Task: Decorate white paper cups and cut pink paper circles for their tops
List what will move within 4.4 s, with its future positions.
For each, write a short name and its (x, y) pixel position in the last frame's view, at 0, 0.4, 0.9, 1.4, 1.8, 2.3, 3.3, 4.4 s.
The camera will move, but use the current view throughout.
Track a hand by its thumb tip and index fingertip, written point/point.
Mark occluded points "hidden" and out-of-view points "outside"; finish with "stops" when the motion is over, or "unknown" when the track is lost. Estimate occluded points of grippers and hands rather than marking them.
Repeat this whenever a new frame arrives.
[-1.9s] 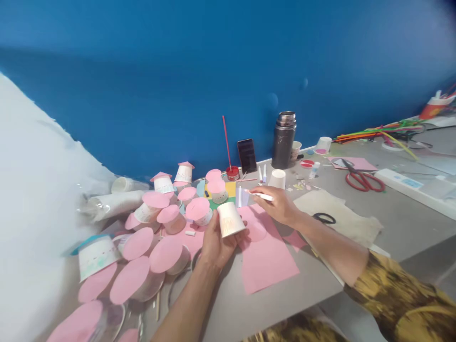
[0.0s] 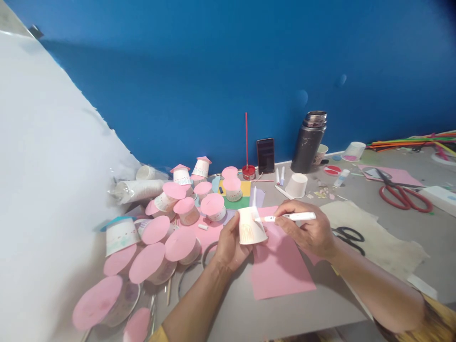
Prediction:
right hand: (277, 215)/(275, 220) (280, 211)/(278, 214) (281, 209)/(279, 213) (283, 208)/(281, 212) (283, 210)/(281, 215) (284, 212)/(282, 218) stops

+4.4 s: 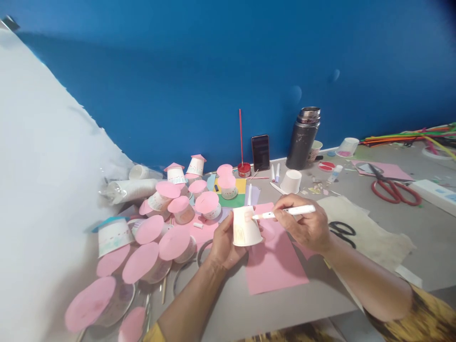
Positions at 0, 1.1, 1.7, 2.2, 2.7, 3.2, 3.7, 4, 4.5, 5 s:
white paper cup with drawings: (246, 226) (246, 218) (242, 217) (242, 218) (246, 218) stops
white marker with peach tip: (284, 212) (285, 189) (290, 190) (282, 205) (276, 213) (276, 212) (275, 213) (276, 211) (276, 214) (278, 210)
left hand: (234, 209)/(252, 209) (239, 214)/(250, 209) (233, 209)/(249, 208) (236, 210)/(246, 209) (241, 213)/(248, 208) (244, 215)/(250, 207) stops
right hand: (276, 209)/(275, 216) (279, 184)/(278, 189) (283, 187)/(282, 189) (275, 205)/(274, 207) (267, 213)/(263, 213) (266, 212)/(262, 212) (266, 212)/(263, 213) (267, 210)/(264, 211) (268, 213)/(264, 215) (270, 209)/(267, 210)

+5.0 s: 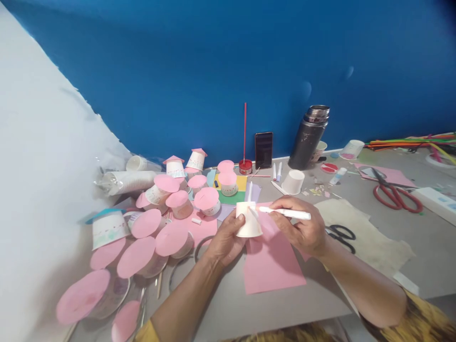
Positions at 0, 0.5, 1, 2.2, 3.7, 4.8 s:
white marker with peach tip: (282, 212) (282, 210) (282, 212) (286, 214) (291, 208) (282, 195)
left hand: (245, 216)/(251, 207) (242, 212)/(249, 209) (241, 213)/(249, 211) (241, 213)/(246, 209) (243, 214)/(248, 207) (235, 207)/(244, 205)
right hand: (273, 211)/(270, 212) (275, 208)/(273, 211) (275, 210)/(273, 213) (278, 212)/(276, 217) (282, 207)/(280, 208) (278, 195)/(273, 194)

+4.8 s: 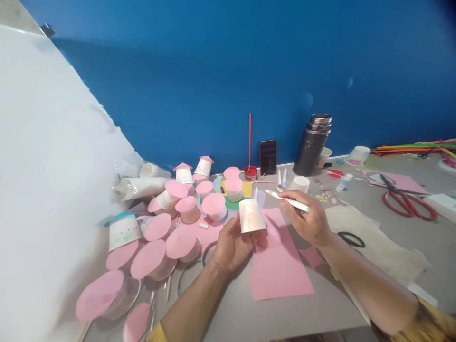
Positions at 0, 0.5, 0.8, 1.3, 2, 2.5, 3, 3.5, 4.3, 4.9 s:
white paper cup with drawings: (252, 217) (251, 212) (251, 212) (253, 211) (265, 223) (268, 219) (264, 213) (263, 214) (252, 205) (249, 204)
white marker with peach tip: (287, 200) (275, 196) (275, 199) (271, 208) (283, 219) stops
left hand: (241, 212)/(250, 211) (248, 218)/(247, 202) (247, 217)/(248, 203) (248, 216)/(249, 204) (253, 223)/(262, 213) (252, 216)/(265, 222) (258, 222)/(257, 226) (260, 223)/(262, 228) (248, 217)/(246, 218) (242, 213)/(242, 211)
right hand: (283, 200)/(279, 199) (273, 203)/(269, 198) (281, 202)/(278, 196) (278, 209)/(274, 206) (279, 202)/(268, 197) (274, 197)/(273, 199) (276, 195)/(275, 196) (272, 202)/(269, 198) (281, 203)/(282, 209) (315, 170)/(312, 177)

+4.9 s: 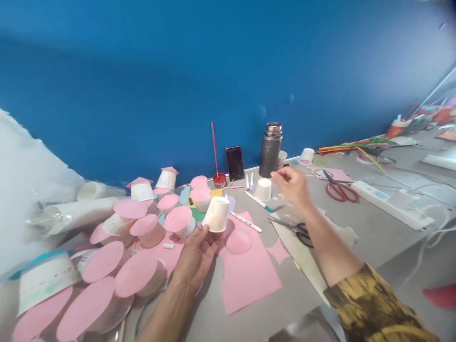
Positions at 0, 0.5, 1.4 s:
white paper cup with drawings: (217, 214) (224, 220) (257, 265)
left hand: (210, 224)/(209, 222) (218, 227)/(216, 227) (241, 268)/(242, 265)
right hand: (273, 173)/(272, 179) (310, 162)/(314, 171) (265, 208)/(265, 209)

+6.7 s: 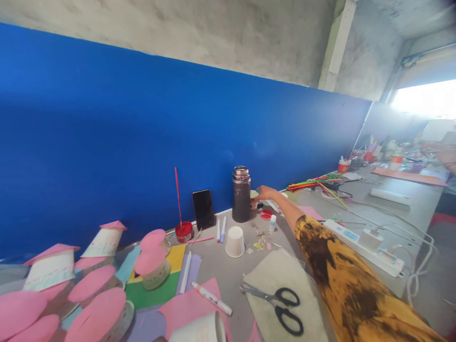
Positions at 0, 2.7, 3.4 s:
white paper cup with drawings: hidden (188, 324) (174, 307)
white marker with teal tip: hidden (322, 214) (289, 235)
paper cup with green print: (254, 199) (297, 234) (297, 234)
right hand: (253, 197)/(255, 193) (318, 205)/(322, 210) (307, 226)/(303, 229)

